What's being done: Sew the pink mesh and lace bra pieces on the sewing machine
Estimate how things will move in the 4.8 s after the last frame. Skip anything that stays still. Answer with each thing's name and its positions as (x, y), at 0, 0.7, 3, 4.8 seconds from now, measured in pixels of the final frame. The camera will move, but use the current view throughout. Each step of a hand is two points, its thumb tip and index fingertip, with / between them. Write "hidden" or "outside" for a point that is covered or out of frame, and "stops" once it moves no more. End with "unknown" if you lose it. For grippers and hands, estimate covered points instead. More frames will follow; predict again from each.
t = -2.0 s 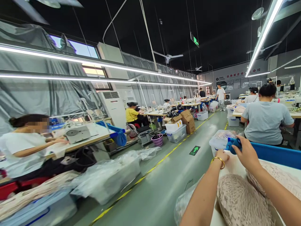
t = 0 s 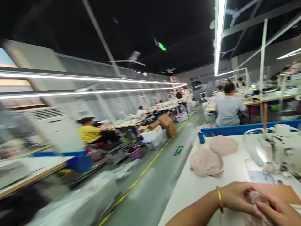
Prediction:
pink lace and mesh bra piece: (258, 202) (267, 198) (268, 194) hidden
left hand: outside/(263, 195) (263, 188)/(259, 194) (262, 184)/(258, 192) unknown

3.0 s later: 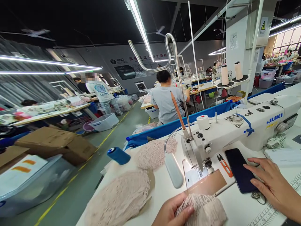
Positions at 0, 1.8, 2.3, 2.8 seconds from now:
right hand: (252, 178)/(243, 166) (252, 183)/(245, 172) (261, 192)/(254, 188) (252, 196)/(244, 169)

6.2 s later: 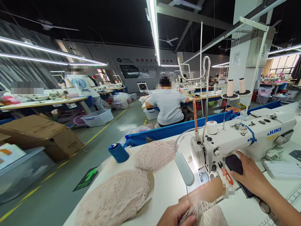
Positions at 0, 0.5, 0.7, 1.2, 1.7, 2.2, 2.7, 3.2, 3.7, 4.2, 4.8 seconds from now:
pink lace and mesh bra piece: hidden outside outside outside outside outside outside (214, 221) (214, 215) (214, 214) (212, 204)
right hand: (235, 167)/(236, 150) (243, 186)/(239, 168) (211, 213)/(206, 190) (201, 212)/(204, 215) (203, 212)/(203, 222) (204, 209)/(209, 221) (207, 194)/(213, 203) (210, 191)/(206, 194) (213, 186)/(206, 187) (215, 186)/(207, 187) (212, 180)/(209, 185)

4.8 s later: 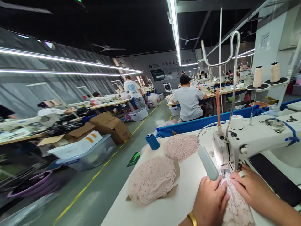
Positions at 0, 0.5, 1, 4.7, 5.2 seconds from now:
pink lace and mesh bra piece: (235, 202) (236, 200) (237, 199) (231, 182) (233, 189)
left hand: (225, 196)/(228, 187) (224, 190)/(228, 182) (226, 189)/(229, 181) (228, 198)/(225, 185) (227, 203)/(224, 189)
right hand: (235, 177)/(231, 183) (259, 190)/(250, 188) (296, 201)/(287, 191) unknown

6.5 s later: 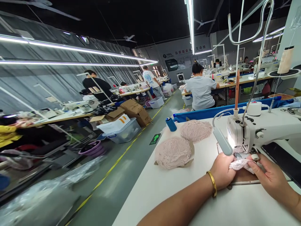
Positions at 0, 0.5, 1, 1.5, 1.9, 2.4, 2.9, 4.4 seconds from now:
left hand: (233, 168)/(235, 167) (232, 168)/(236, 169) (236, 166)/(235, 171) (234, 164)/(233, 167) (234, 165)/(235, 168) (236, 161)/(237, 167) (242, 170)/(236, 171) (232, 174)/(235, 174)
right hand: (249, 162)/(246, 161) (252, 162)/(245, 160) (249, 159)/(247, 163) (248, 161)/(242, 164) (246, 163)/(239, 164) (250, 158)/(246, 162) (246, 160)/(244, 166) (249, 176)/(239, 173)

